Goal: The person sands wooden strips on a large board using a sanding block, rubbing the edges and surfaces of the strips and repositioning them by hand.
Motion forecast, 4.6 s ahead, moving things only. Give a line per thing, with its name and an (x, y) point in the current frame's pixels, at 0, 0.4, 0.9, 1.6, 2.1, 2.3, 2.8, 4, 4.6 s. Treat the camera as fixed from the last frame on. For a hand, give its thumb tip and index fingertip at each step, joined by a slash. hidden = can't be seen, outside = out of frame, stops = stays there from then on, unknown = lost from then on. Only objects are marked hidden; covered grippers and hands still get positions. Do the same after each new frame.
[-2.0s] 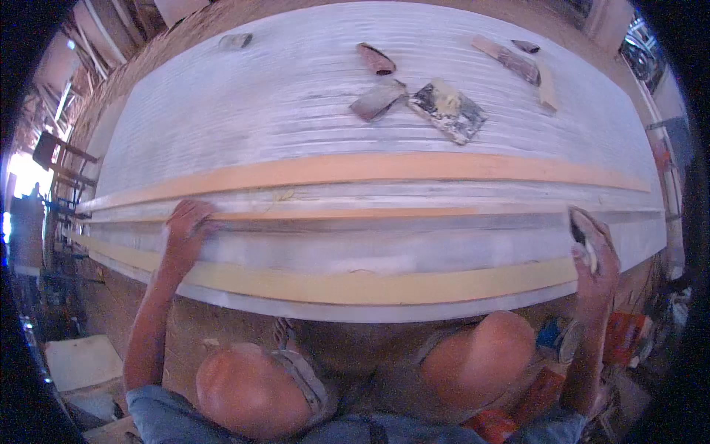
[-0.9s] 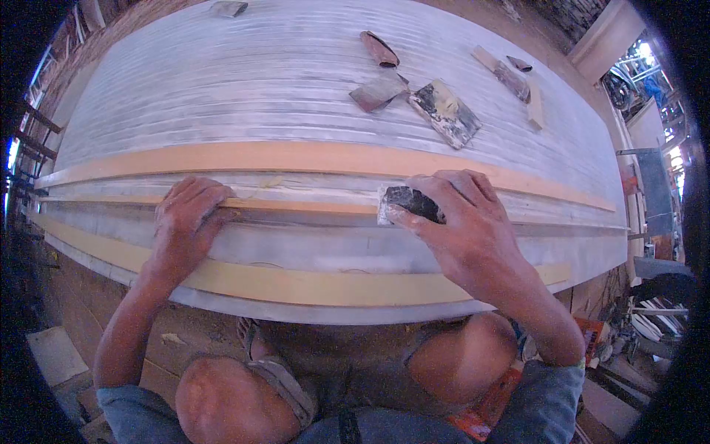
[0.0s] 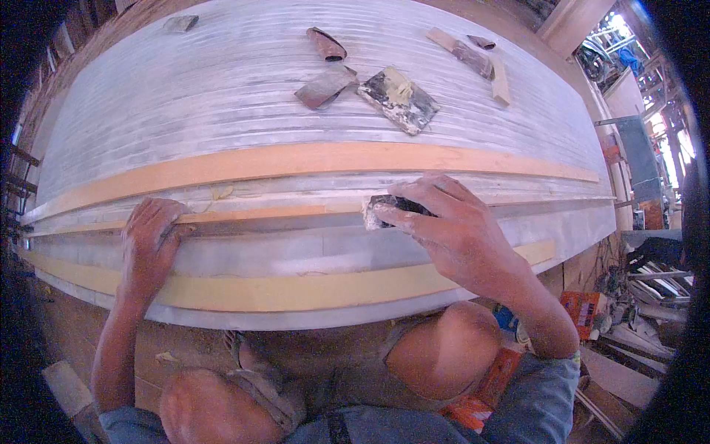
small black putty scraper: (393, 210) (437, 105) (445, 106) (387, 201) (455, 201) (481, 203) (430, 209) (533, 200) (375, 218)
long pale wooden strip: (327, 210) (331, 211) (325, 212) (328, 210) (334, 210) (332, 210) (336, 211) (339, 208) (313, 222)
left hand: (180, 233)/(179, 211) (181, 234)/(178, 214) (181, 235)/(178, 212) (183, 232)/(180, 210) (177, 232)/(176, 212) (173, 232)/(171, 211) (173, 232)/(172, 210) (165, 232)/(166, 211) (171, 242)/(169, 221)
right hand: (424, 230)/(387, 212) (445, 121)/(441, 109) (449, 123)/(440, 109) (420, 226)/(384, 204) (473, 229)/(449, 209) (498, 229)/(474, 210) (455, 231)/(428, 215) (539, 222)/(526, 205) (414, 243)/(383, 214)

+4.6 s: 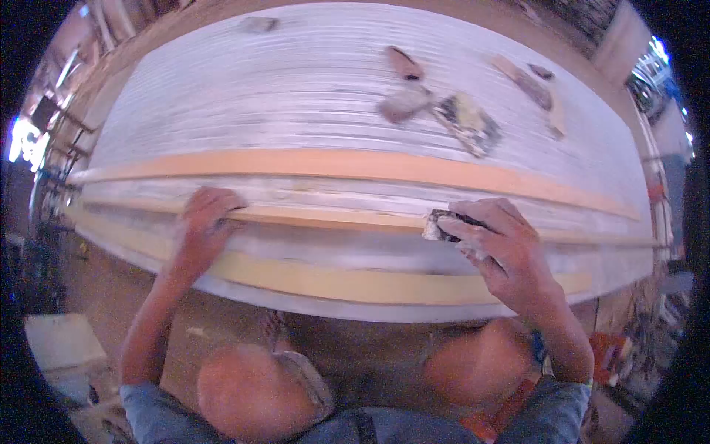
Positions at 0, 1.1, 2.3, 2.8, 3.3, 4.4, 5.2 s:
small black putty scraper: (446, 224) (501, 138) (359, 215) (364, 206) (447, 217) (583, 221) (487, 222)
long pale wooden strip: (383, 224) (397, 230) (360, 222) (348, 221) (388, 226) (421, 230) (423, 222)
left hand: (241, 222)/(244, 202) (232, 226)/(234, 208) (231, 225)/(235, 207) (236, 228)/(237, 207) (235, 225)/(236, 207) (218, 226)/(224, 207) (278, 221)/(285, 197)
right hand: (475, 251)/(454, 221) (509, 154)/(502, 136) (393, 233)/(364, 217) (387, 236)/(360, 215) (463, 245)/(441, 224) (587, 245)/(577, 224) (505, 248)/(490, 216)

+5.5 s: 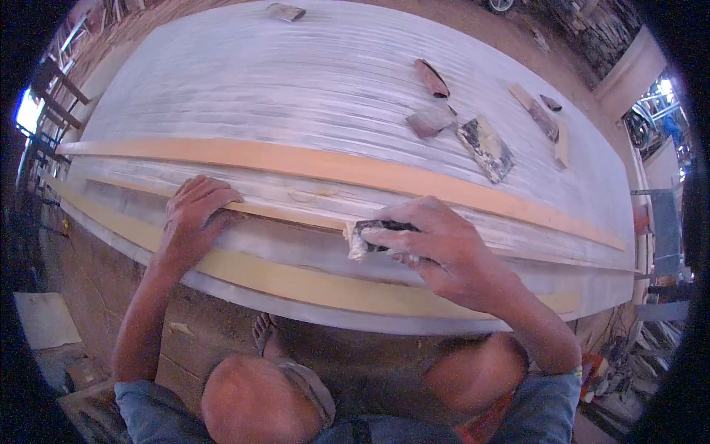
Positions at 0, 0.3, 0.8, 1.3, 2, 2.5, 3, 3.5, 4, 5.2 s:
small black putty scraper: (374, 235) (407, 216) (375, 219) (459, 235) (501, 238) (490, 240) (541, 249) (377, 221) (352, 217) (454, 184)
long pale wooden strip: (388, 232) (377, 231) (348, 226) (391, 234) (404, 235) (399, 236) (401, 234) (390, 230) (313, 217) (287, 201)
right hand: (405, 253)/(377, 230) (427, 245)/(399, 223) (394, 249)/(371, 227) (473, 266)/(452, 246) (513, 262)/(497, 240) (505, 269)/(485, 247) (550, 273)/(536, 255) (401, 243)/(378, 217) (381, 242)/(346, 222) (457, 199)/(445, 175)

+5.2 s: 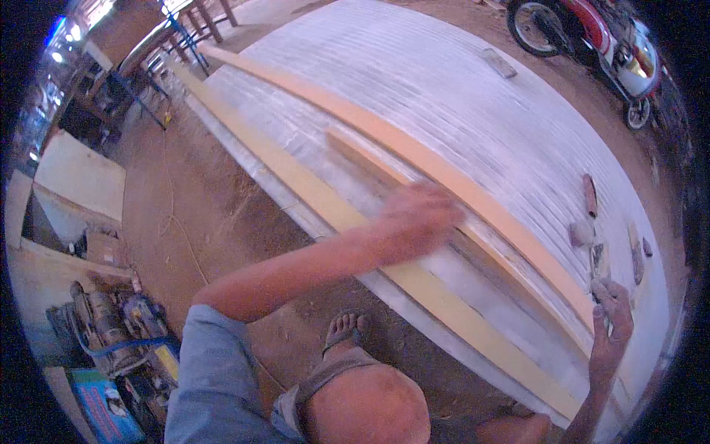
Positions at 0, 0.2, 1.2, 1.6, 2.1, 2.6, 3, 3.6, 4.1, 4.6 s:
small black putty scraper: (600, 297) (595, 299) (382, 157) (387, 153) (339, 137) (366, 157) (401, 183) (396, 174) (441, 207) (500, 261)
long pale wooden strip: (491, 252) (476, 256) (425, 215) (415, 211) (347, 167) (362, 169) (419, 213) (384, 181) (420, 213) (458, 252)
left hand: (426, 221)/(441, 208) (366, 184)/(373, 167) (321, 164)/(330, 145) (322, 161)/(327, 143) (321, 157)/(326, 144) (326, 161)/(329, 145) (326, 158)/(329, 144) (326, 161)/(332, 144) (325, 159)/(328, 144) (318, 162)/(324, 142)
right hand: (599, 307)/(597, 289) (592, 300)/(590, 283) (396, 183)/(375, 160) (403, 185)/(374, 159) (352, 164)/(330, 140) (379, 182)/(361, 165) (421, 210)/(394, 183) (417, 205)/(389, 179) (454, 238)/(433, 212) (510, 293)/(491, 267)

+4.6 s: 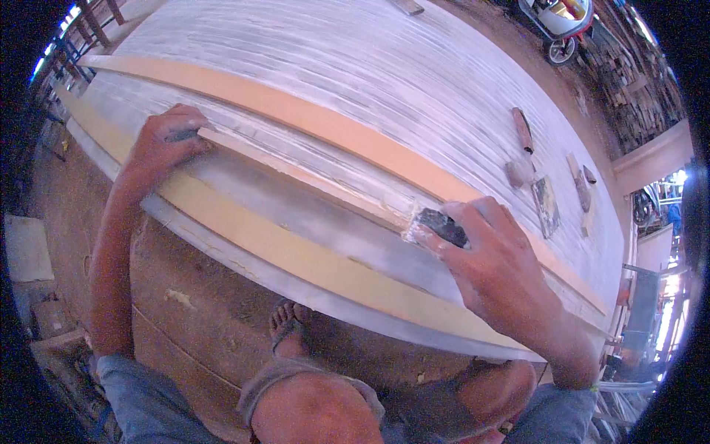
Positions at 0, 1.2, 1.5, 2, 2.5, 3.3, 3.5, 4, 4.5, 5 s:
small black putty scraper: (437, 226) (456, 234) (484, 252) (504, 269) (501, 254) (572, 281) (571, 286) (570, 291) (575, 297) (521, 223)
long pale wooden strip: (383, 216) (394, 233) (405, 242) (410, 243) (407, 243) (416, 250) (420, 245) stops
long orange wooden strip: (366, 144) (366, 144) (366, 144) (366, 144) (366, 144) (366, 144) (366, 144) (366, 144) (380, 154) (385, 177)
left hand: (198, 153)/(201, 128) (193, 146)/(198, 125) (189, 148)/(192, 127) (180, 146)/(187, 121) (176, 143)/(183, 118) (168, 139)/(176, 119) (174, 139)/(182, 119) (189, 124)/(208, 91) (233, 96)/(241, 77) (237, 121)/(244, 100)
right hand: (458, 260)/(428, 236) (471, 268)/(450, 242) (496, 282)/(478, 260) (515, 292)/(507, 268) (511, 281)/(497, 258) (569, 296)/(573, 271) (567, 300)/(571, 277) (568, 303)/(572, 283) (576, 309)/(577, 291) (521, 254)/(526, 221)

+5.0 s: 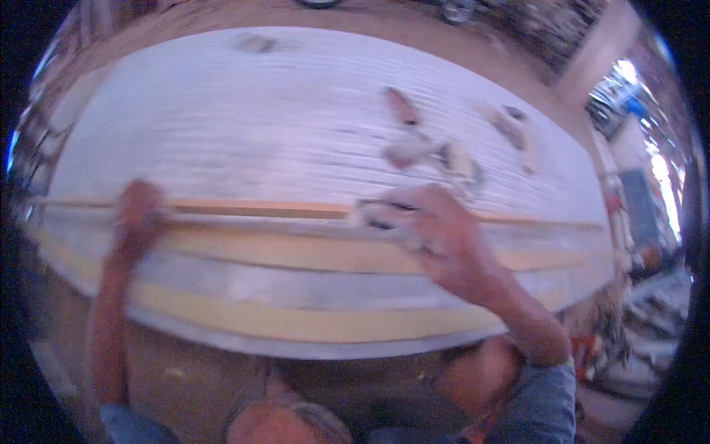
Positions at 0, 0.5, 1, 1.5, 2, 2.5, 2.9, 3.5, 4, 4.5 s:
small black putty scraper: (379, 214) (429, 242) (540, 224) (494, 226) (486, 167) (503, 179) (528, 223) (524, 217) (524, 218) (521, 234)
long orange wooden strip: (300, 209) (358, 196) (321, 228) (316, 207) (314, 234) (384, 242) stops
square putty-smeared plate: (458, 169) (458, 169) (458, 169) (458, 169) (458, 169) (458, 169) (466, 169) (518, 175) (523, 198) (503, 189)
curled reddish sandpaper: (402, 108) (402, 108) (402, 108) (402, 108) (402, 108) (402, 108) (409, 103) (461, 114) stops
left hand: (154, 215)/(152, 197) (213, 205)/(225, 178) (109, 228)/(112, 198) (166, 223)/(174, 192) (184, 246)/(188, 212) (434, 196)/(427, 164) (456, 181)/(436, 138) (509, 188)/(493, 158) (510, 206)/(504, 178) (490, 191)/(484, 169)
right hand: (402, 243)/(378, 211) (446, 274)/(436, 239) (544, 245)/(543, 218) (504, 243)/(498, 221) (488, 177)/(486, 166) (509, 179)/(502, 178) (536, 226)/(525, 220) (534, 210)/(517, 210) (532, 219)/(516, 219) (530, 230)/(513, 229)

